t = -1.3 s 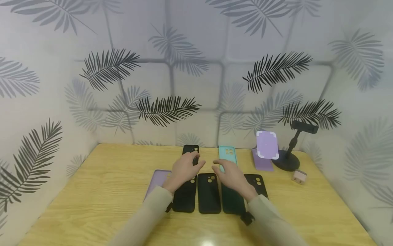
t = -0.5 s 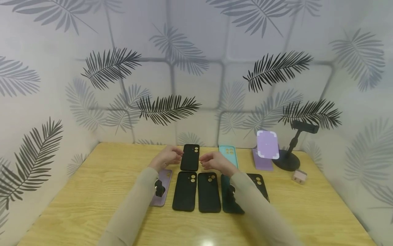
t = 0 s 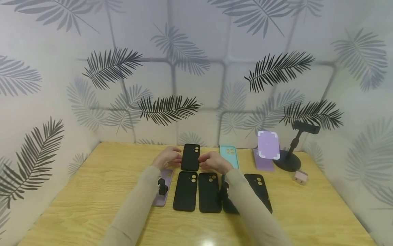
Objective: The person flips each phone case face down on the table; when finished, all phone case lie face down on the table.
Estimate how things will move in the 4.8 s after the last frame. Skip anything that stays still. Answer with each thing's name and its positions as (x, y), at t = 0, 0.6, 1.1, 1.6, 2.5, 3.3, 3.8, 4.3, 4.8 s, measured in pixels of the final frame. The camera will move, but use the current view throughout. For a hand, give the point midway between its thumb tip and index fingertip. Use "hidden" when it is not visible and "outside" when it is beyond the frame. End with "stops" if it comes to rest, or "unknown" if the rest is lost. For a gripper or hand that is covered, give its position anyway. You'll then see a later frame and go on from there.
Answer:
left hand: (183, 152) (191, 147) (195, 150) (189, 152) (186, 151) (197, 147) (211, 154) (219, 157) (220, 157)
right hand: (200, 159) (197, 152) (195, 151) (200, 152) (201, 156) (216, 156) (232, 156) (236, 158) (236, 161)

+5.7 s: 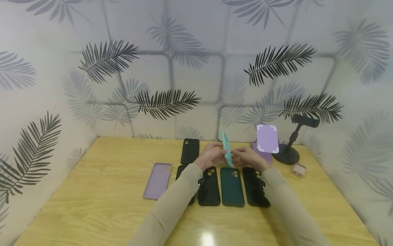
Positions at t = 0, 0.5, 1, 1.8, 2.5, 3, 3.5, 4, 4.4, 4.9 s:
left hand: (224, 145) (226, 149) (223, 151) (222, 152) (221, 152) (218, 147) (209, 147) (186, 151) (168, 156) (154, 166)
right hand: (229, 150) (228, 145) (234, 145) (234, 148) (235, 154) (234, 150) (216, 153) (196, 165) (179, 172) (172, 177)

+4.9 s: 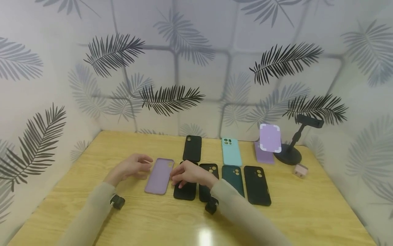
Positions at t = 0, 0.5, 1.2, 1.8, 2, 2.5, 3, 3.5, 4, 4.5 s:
left hand: (157, 161) (157, 163) (162, 156) (167, 160) (167, 163) (163, 164) (160, 165) (163, 158) (177, 162) (183, 166)
right hand: (174, 173) (173, 172) (168, 169) (165, 165) (166, 168) (171, 171) (173, 174) (182, 163) (195, 166) (195, 170)

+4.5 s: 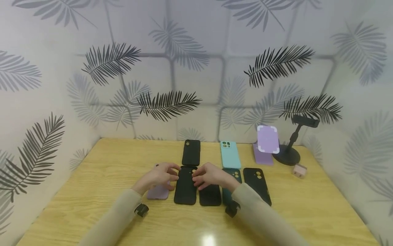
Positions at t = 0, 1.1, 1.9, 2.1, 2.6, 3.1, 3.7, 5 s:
black phone case: (186, 185) (185, 184) (185, 182) (182, 180) (183, 177) (185, 178) (186, 180) (184, 183)
left hand: (182, 170) (182, 168) (182, 163) (182, 162) (185, 159) (188, 161) (186, 165) (197, 166)
right hand: (194, 174) (196, 172) (195, 172) (192, 172) (185, 170) (189, 165) (196, 169) (219, 169)

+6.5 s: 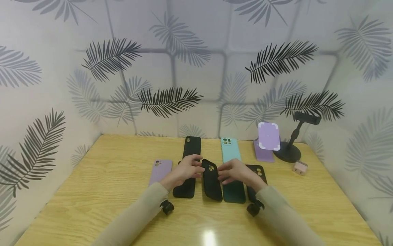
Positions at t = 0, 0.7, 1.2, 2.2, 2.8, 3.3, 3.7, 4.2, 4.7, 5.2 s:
left hand: (204, 159) (209, 155) (210, 159) (206, 164) (207, 161) (217, 163) (225, 166) (228, 166) (228, 165) (225, 162)
right hand: (217, 168) (208, 164) (215, 162) (218, 167) (222, 165) (236, 166) (239, 168) stops

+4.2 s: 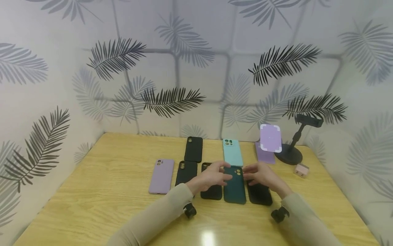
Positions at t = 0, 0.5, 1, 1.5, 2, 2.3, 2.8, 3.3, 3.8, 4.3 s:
left hand: (230, 167) (229, 166) (226, 163) (228, 161) (229, 165) (228, 164) (227, 165) (236, 167) (244, 169) (247, 170)
right hand: (240, 169) (239, 170) (238, 170) (232, 168) (234, 165) (237, 169) (240, 170) (251, 171) (260, 177) (262, 178)

